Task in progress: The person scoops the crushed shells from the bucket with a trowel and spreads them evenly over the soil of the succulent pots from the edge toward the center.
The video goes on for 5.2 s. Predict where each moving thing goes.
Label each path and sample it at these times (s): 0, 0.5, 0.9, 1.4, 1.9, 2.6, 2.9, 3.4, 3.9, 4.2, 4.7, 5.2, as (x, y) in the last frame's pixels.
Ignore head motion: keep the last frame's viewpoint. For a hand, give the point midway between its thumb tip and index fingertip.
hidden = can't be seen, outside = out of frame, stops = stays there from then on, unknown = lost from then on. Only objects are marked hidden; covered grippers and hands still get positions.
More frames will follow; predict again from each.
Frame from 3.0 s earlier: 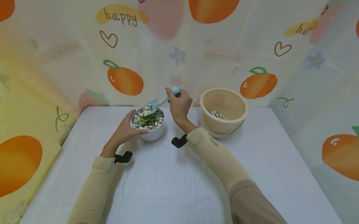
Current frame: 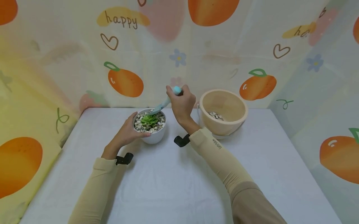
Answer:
light blue trowel: (163, 105) (162, 105) (165, 104) (172, 101) (180, 98) (195, 89) (203, 88) (218, 88) (228, 89) (233, 90) (233, 96) (230, 101)
right hand: (170, 92) (168, 94) (172, 93) (180, 87) (188, 83) (205, 73) (213, 71) (230, 72) (241, 72) (245, 73) (242, 79) (237, 86)

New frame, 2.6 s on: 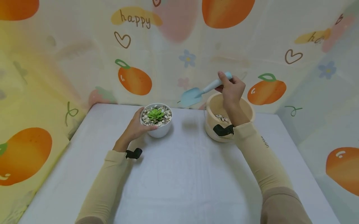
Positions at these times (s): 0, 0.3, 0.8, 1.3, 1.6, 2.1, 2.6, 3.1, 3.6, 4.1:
light blue trowel: (204, 90) (212, 90) (227, 91) (237, 92) (242, 93) (242, 99) (239, 104) (236, 107) (234, 110) (235, 112)
right hand: (215, 75) (223, 74) (240, 75) (252, 76) (255, 77) (252, 83) (246, 89) (241, 94) (240, 97) (246, 97)

